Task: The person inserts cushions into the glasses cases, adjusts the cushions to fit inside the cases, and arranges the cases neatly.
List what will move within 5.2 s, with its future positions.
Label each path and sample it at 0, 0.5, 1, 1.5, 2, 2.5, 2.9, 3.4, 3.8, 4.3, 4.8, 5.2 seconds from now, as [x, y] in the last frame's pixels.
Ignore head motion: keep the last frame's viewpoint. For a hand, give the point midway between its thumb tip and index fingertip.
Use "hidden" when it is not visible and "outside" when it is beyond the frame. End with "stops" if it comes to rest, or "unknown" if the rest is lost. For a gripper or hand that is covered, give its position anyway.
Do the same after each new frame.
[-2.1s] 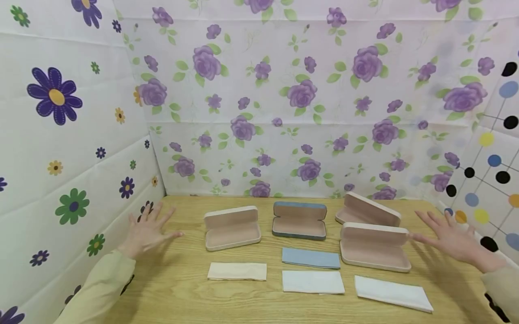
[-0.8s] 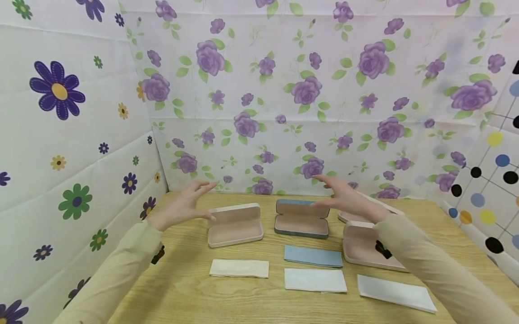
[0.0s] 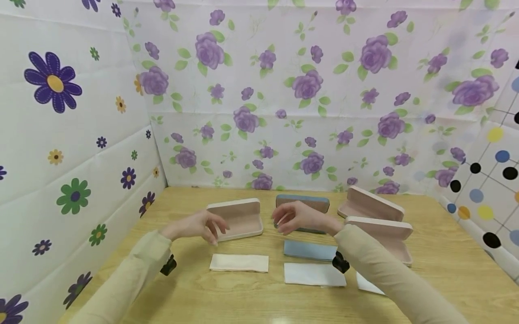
cream folded cloth: [239, 263] [239, 263] [239, 263] [239, 262] [241, 249] [241, 229] [238, 223] stops
left hand: [222, 235] [222, 247] [221, 252] [218, 256] [218, 243] [218, 224] [215, 220] [213, 223] stops
right hand: [272, 222] [263, 242] [260, 251] [260, 255] [261, 242] [262, 221] [260, 216] [253, 218] stops

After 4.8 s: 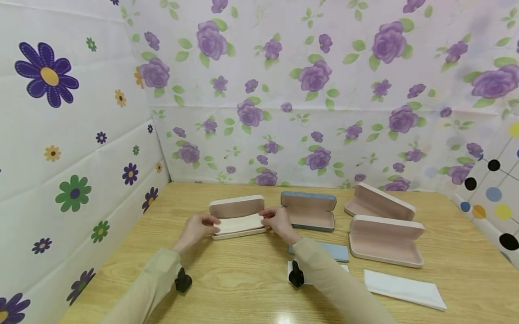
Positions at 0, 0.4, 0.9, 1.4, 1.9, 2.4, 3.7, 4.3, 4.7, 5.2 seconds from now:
left hand: [218, 223] [217, 224] [218, 224] [213, 216] [210, 204] [215, 202] [216, 203] [216, 205] [216, 208] [216, 210]
right hand: [258, 216] [258, 217] [258, 217] [260, 211] [259, 200] [257, 199] [255, 198] [255, 202] stops

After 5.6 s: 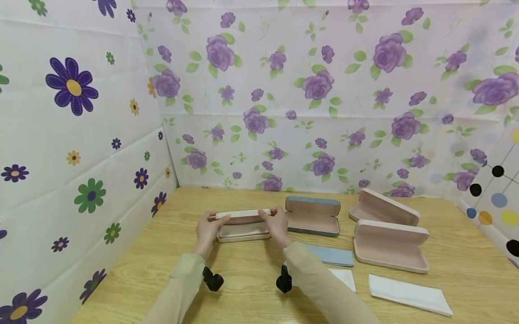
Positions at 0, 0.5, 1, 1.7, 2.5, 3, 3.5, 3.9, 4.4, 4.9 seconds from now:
white glasses case: [243, 225] [244, 226] [244, 227] [244, 227] [243, 226] [237, 223] [232, 218] stops
left hand: [222, 213] [223, 215] [223, 217] [223, 219] [222, 223] [216, 217] [211, 212] [210, 210] [209, 210] [211, 200]
right hand: [261, 209] [261, 212] [261, 213] [261, 215] [259, 220] [254, 219] [248, 216] [247, 214] [247, 214] [259, 201]

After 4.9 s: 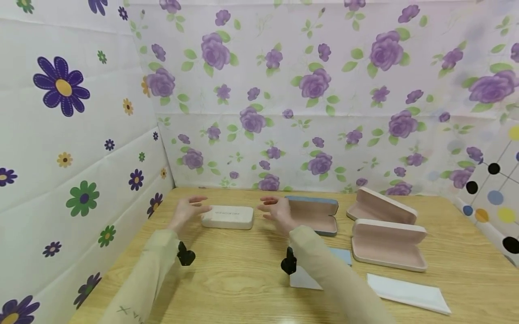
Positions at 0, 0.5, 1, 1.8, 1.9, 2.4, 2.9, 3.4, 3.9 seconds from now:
blue folded cloth: [338, 256] [338, 256] [338, 256] [338, 256] [328, 256] [326, 256] [313, 238] [303, 222] [306, 221]
left hand: [207, 201] [242, 199] [281, 233] [294, 240] [295, 240] [295, 244] [284, 224] [276, 211] [281, 214]
right hand: [257, 202] [286, 200] [318, 232] [335, 248] [335, 249] [334, 249] [326, 232] [319, 216] [320, 216]

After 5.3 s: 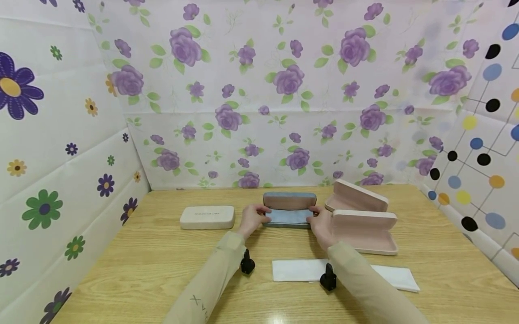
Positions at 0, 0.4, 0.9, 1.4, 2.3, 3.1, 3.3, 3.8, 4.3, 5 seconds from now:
left hand: [268, 214] [267, 213] [262, 197] [263, 194] [266, 194] [266, 194] [265, 193] [265, 198] stops
right hand: [305, 211] [307, 211] [305, 199] [310, 193] [305, 193] [305, 195] [304, 195] [303, 199] stops

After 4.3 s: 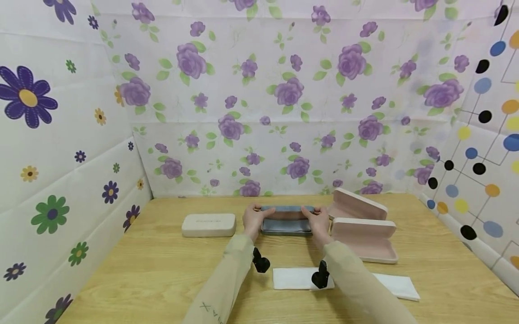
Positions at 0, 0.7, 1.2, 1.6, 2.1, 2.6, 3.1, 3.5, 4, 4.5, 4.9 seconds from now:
blue glasses case: [287, 221] [287, 221] [287, 222] [287, 222] [286, 222] [285, 222] [281, 229] [276, 235] [257, 245] [235, 250] [211, 252]
left hand: [266, 206] [266, 208] [265, 209] [265, 212] [264, 218] [263, 218] [258, 222] [252, 230] [233, 239] [208, 246] [184, 247]
right hand: [304, 207] [305, 208] [303, 210] [303, 212] [303, 218] [301, 215] [296, 222] [292, 229] [280, 237] [258, 243] [234, 246]

